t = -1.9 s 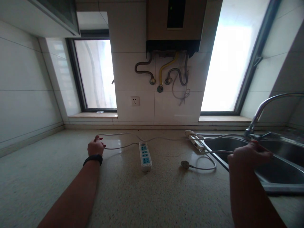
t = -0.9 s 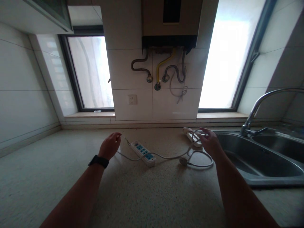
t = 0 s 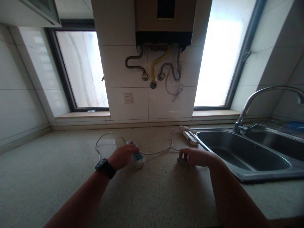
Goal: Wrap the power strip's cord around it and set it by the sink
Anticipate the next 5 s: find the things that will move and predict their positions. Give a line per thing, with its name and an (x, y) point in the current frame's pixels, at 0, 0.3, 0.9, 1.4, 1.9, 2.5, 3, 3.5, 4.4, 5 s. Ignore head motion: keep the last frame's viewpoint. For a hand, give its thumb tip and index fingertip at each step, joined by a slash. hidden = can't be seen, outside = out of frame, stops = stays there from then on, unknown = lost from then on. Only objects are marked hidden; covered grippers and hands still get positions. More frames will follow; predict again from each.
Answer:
white power strip with blue sockets and cord: (137, 156) (129, 154) (129, 153) (128, 151) (129, 150) (128, 156) (130, 155) (122, 127) outside (106, 171)
left hand: (129, 154)/(139, 152) (112, 143)/(115, 143) (112, 150)/(113, 139) (133, 154)/(127, 147) (132, 157)/(128, 148) (127, 155)/(138, 146) (129, 145)/(136, 143) (109, 108)/(133, 111) outside/(38, 101) (107, 154)/(110, 156)
right hand: (190, 164)/(180, 159) (185, 152)/(181, 148) (181, 150)/(179, 148) (172, 151)/(167, 146) (168, 149)/(163, 145) (169, 145)/(165, 140) (170, 152)/(166, 146) (130, 168)/(129, 158) (192, 179)/(191, 180) (205, 177)/(212, 174)

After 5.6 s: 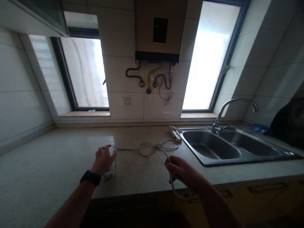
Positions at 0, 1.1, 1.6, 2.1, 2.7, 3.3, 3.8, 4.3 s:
left hand: (117, 154)/(113, 148) (154, 175)/(158, 173) (143, 173)/(144, 170) (138, 172)/(136, 179) (135, 183)/(133, 176) (114, 158)/(113, 157) (112, 164)/(108, 166) (137, 180)/(135, 180)
right hand: (166, 164)/(167, 167) (159, 183)/(158, 185) (162, 155)/(160, 147) (143, 172)/(141, 166) (164, 166)/(171, 171) (225, 152)/(228, 150) unknown

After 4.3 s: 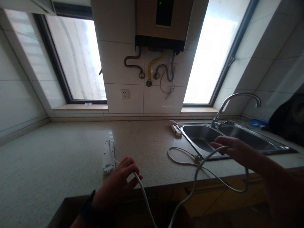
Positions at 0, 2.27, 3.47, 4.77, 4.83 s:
white power strip with blue sockets and cord: (109, 157) (121, 156) (136, 141) (138, 143) (138, 143)
right hand: (214, 146)/(216, 149) (135, 128)/(134, 130) (142, 140)/(141, 141) (148, 147)/(141, 140) (148, 147)/(140, 142)

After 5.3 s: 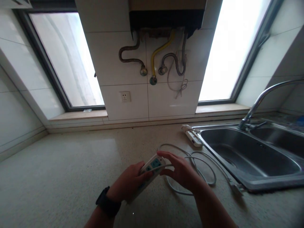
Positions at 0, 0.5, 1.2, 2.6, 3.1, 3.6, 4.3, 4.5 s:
white power strip with blue sockets and cord: (147, 175) (150, 187) (147, 192) (150, 189) (146, 182) (145, 184) (146, 195) (148, 197)
left hand: (152, 172)/(149, 174) (156, 178)/(158, 173) (155, 174)/(157, 167) (157, 169)/(156, 161) (150, 160)/(147, 159) (147, 160)/(148, 160) (148, 168)/(152, 164) (148, 171)/(153, 165)
right hand: (161, 172)/(158, 154) (163, 169)/(159, 160) (158, 166)/(158, 155) (159, 161)/(158, 156) (160, 158)/(162, 161) (159, 161)/(164, 166) (163, 173)/(165, 174) (165, 174)/(166, 175)

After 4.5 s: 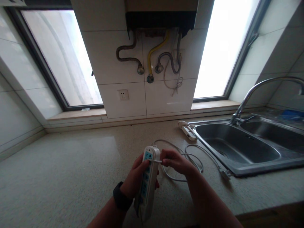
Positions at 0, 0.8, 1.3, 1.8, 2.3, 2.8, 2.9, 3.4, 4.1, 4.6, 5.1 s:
white power strip with blue sockets and cord: (148, 182) (150, 196) (147, 195) (148, 194) (151, 192) (155, 158) (158, 150) (155, 154) (154, 157) (151, 171) (150, 176)
left hand: (148, 160)/(152, 156) (152, 170)/(167, 191) (153, 166)/(165, 192) (151, 168)/(164, 194) (152, 163)/(165, 196) (156, 174)/(154, 145) (155, 167)/(158, 145) (151, 162)/(150, 141) (155, 164)/(151, 144) (155, 164)/(162, 160) (152, 159)/(161, 167)
right hand: (162, 162)/(164, 164) (171, 196)/(152, 163) (169, 193)/(155, 168) (170, 193)/(155, 170) (169, 186)/(154, 164) (157, 157)/(157, 150) (156, 152)/(157, 149) (154, 157)/(155, 153) (154, 156)/(156, 154) (158, 174)/(155, 159) (163, 176)/(156, 151)

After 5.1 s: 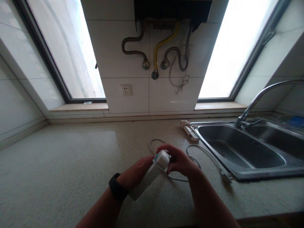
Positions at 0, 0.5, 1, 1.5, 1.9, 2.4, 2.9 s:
white power strip with blue sockets and cord: (151, 174) (150, 173) (150, 175) (152, 174) (148, 171) (153, 186) (156, 179)
left hand: (154, 158)/(163, 166) (150, 165)/(158, 164) (153, 167)/(159, 162) (154, 167)/(157, 158) (149, 159)/(153, 157) (156, 181)/(159, 181) (159, 180)/(156, 169)
right hand: (165, 175)/(158, 150) (163, 162)/(166, 159) (163, 159)/(167, 158) (166, 152)/(169, 153) (163, 163)/(166, 161) (164, 170)/(165, 168) (157, 160)/(160, 155)

